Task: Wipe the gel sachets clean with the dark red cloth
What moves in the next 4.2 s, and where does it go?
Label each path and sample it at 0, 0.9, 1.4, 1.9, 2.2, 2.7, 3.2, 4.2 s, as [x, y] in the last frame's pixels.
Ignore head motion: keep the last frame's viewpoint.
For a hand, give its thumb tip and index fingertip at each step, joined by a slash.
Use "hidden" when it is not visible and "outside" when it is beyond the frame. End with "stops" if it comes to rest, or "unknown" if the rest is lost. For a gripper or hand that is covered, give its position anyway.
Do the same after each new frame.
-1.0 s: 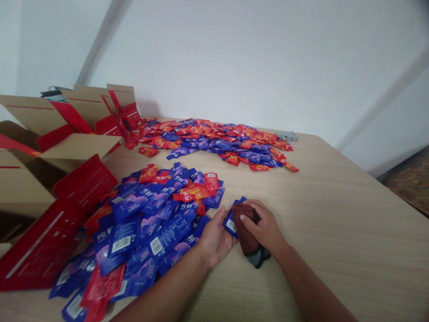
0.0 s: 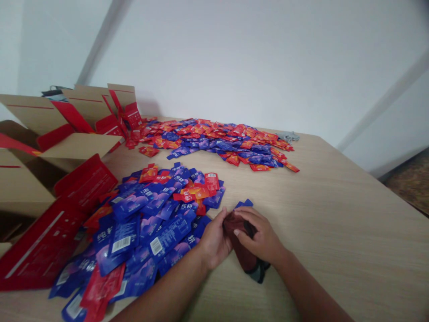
dark red cloth: [245, 246] [255, 222] [249, 238] [247, 239] [253, 226] [252, 227] [244, 245] [249, 235]
blue gel sachet: [239, 208] [238, 223] [231, 224] [230, 225] [236, 224] [235, 223] [241, 206] [232, 228]
left hand: [228, 208]/[240, 212] [236, 216]/[242, 208] [230, 209]/[241, 210] [231, 210]/[241, 209] [237, 216]/[242, 208] [233, 211]/[242, 209] [228, 207]/[242, 211] [235, 213]/[242, 210]
right hand: [239, 230]/[234, 215] [254, 205]/[255, 201] [244, 220]/[241, 208] [242, 220]/[239, 209] [251, 207]/[250, 202] [250, 209]/[250, 202] [238, 226]/[234, 214] [244, 216]/[242, 207]

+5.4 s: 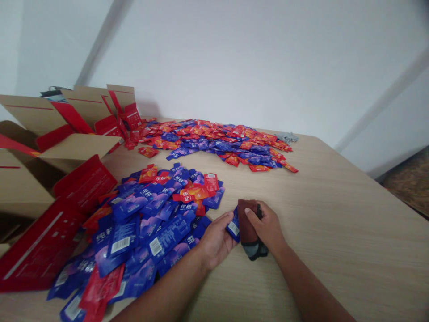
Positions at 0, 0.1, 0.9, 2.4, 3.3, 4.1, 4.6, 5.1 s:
dark red cloth: [250, 229] [250, 229] [247, 239] stops
right hand: [248, 209]/[247, 204] [248, 209]/[247, 204] [241, 220]/[238, 210] [243, 219]/[239, 209] [245, 215]/[242, 206] [243, 217]/[239, 208] stops

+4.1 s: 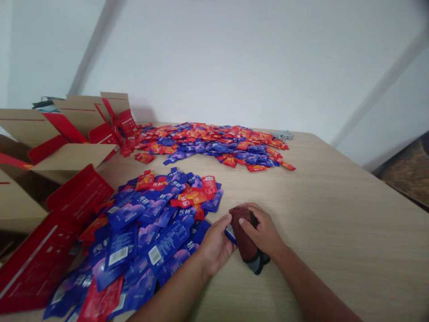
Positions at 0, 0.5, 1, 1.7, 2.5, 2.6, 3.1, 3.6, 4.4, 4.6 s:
dark red cloth: [247, 240] [247, 241] [247, 239] [248, 244] [249, 232] [249, 232] [250, 233] [249, 233] [252, 225] [253, 223]
blue gel sachet: [230, 233] [229, 235] [230, 232] [228, 234] [232, 228] [232, 228] [232, 229] [232, 229] [237, 227] [238, 227]
left hand: [232, 216]/[239, 212] [232, 216]/[239, 213] [233, 216]/[239, 213] [231, 215]/[240, 214] [232, 214]/[240, 212] [232, 215]/[239, 212] [231, 214]/[240, 212] [231, 213]/[241, 211] [242, 228]/[244, 214] [242, 229]/[245, 215]
right hand: [242, 220]/[237, 211] [242, 219]/[237, 211] [242, 220]/[237, 212] [241, 226]/[236, 214] [246, 213]/[242, 206] [246, 213]/[243, 205] [245, 214]/[243, 207] [246, 213]/[242, 206] [251, 207]/[248, 203] [252, 205]/[250, 202]

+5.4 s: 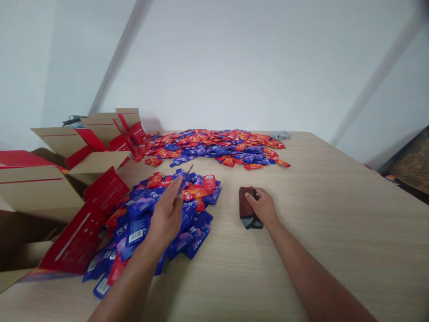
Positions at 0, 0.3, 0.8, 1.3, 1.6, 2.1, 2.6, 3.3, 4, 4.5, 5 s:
dark red cloth: [247, 207] [245, 213] [241, 220] [241, 218] [241, 218] [241, 217] [250, 212] [243, 213] [238, 208] [237, 219] [239, 207]
blue gel sachet: hidden hidden hidden hidden hidden [221, 153] [225, 212] [228, 208] [228, 210] [227, 215] [230, 214]
left hand: [184, 195]/[184, 179] [164, 210]/[158, 197] [188, 193]/[187, 184] [218, 160]/[220, 152] [224, 155]/[223, 147] [219, 148]/[219, 150] [224, 198]/[221, 202] [236, 217]/[233, 200] [236, 222]/[236, 199] [230, 218]/[229, 198] [235, 221]/[236, 196]
right hand: [247, 193]/[247, 192] [243, 199]/[242, 196] [237, 204]/[235, 202] [237, 204]/[234, 200] [237, 204]/[235, 201] [237, 202]/[235, 200] [248, 195]/[246, 194] [242, 200]/[239, 192] [237, 207]/[237, 190] [235, 215]/[226, 205] [237, 202]/[233, 195]

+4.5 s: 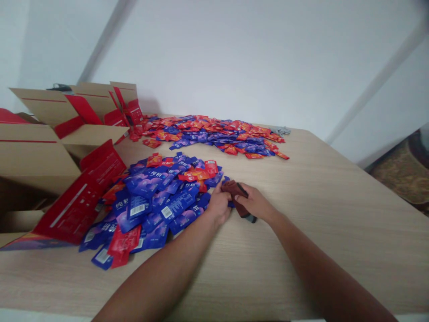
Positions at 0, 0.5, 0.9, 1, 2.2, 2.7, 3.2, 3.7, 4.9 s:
dark red cloth: [239, 200] [241, 190] [239, 197] [240, 195] [245, 190] [245, 196] [241, 192] [253, 188] [252, 189]
left hand: [233, 199]/[232, 181] [238, 201]/[239, 179] [236, 201]/[237, 181] [237, 202]/[239, 181] [239, 205]/[244, 183] [230, 184]/[232, 182] [231, 179]/[243, 181] [233, 186]/[235, 183] [235, 187]/[238, 184]
right hand: [237, 197]/[229, 187] [240, 186]/[235, 179] [238, 196]/[232, 183] [240, 193]/[234, 182] [244, 186]/[241, 180] [244, 192]/[239, 182] [243, 192]/[237, 180] [253, 181]/[252, 176] [254, 181]/[253, 177]

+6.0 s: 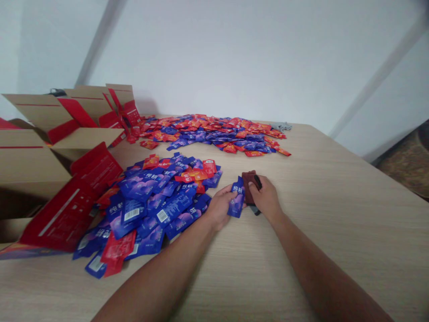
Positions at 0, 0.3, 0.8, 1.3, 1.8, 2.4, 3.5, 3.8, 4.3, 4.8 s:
dark red cloth: [250, 190] [243, 199] [245, 195] [252, 189] [241, 197] [251, 189] [250, 190] [248, 194] [238, 200] [249, 189]
blue gel sachet: [237, 199] [236, 201] [234, 204] [235, 197] [235, 198] [235, 198] [235, 198] [230, 195] [226, 186] [232, 190]
right hand: [252, 183]/[250, 177] [243, 193]/[239, 182] [244, 189]/[242, 179] [253, 180]/[253, 177] [241, 193]/[237, 182] [252, 181]/[252, 177] [248, 183]/[249, 178] [247, 188]/[245, 179] [239, 200]/[233, 184] [248, 185]/[249, 176]

